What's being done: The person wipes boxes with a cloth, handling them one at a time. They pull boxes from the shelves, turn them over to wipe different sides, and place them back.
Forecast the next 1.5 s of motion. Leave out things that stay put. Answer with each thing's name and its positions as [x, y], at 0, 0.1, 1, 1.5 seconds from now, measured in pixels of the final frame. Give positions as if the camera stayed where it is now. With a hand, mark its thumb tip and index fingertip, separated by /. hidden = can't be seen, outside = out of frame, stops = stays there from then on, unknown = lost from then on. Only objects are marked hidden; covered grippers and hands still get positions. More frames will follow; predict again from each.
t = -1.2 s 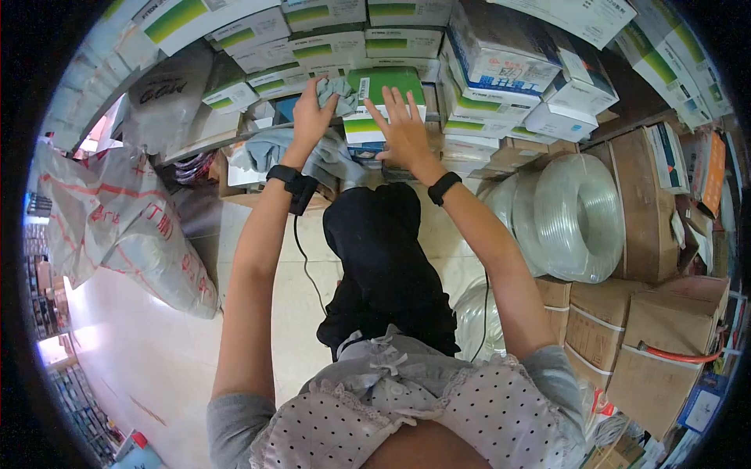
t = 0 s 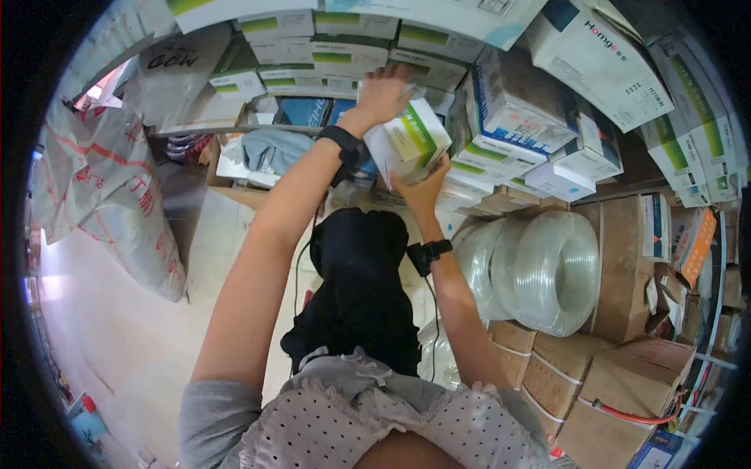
green and white box: [407, 142] [405, 135] [405, 131] [393, 114]
grey-green wiping cloth: [387, 89] [377, 70] [382, 71] [433, 139]
left hand: [410, 93]/[405, 73] [400, 83]/[393, 61] [400, 74]/[391, 62] [430, 136]/[432, 118]

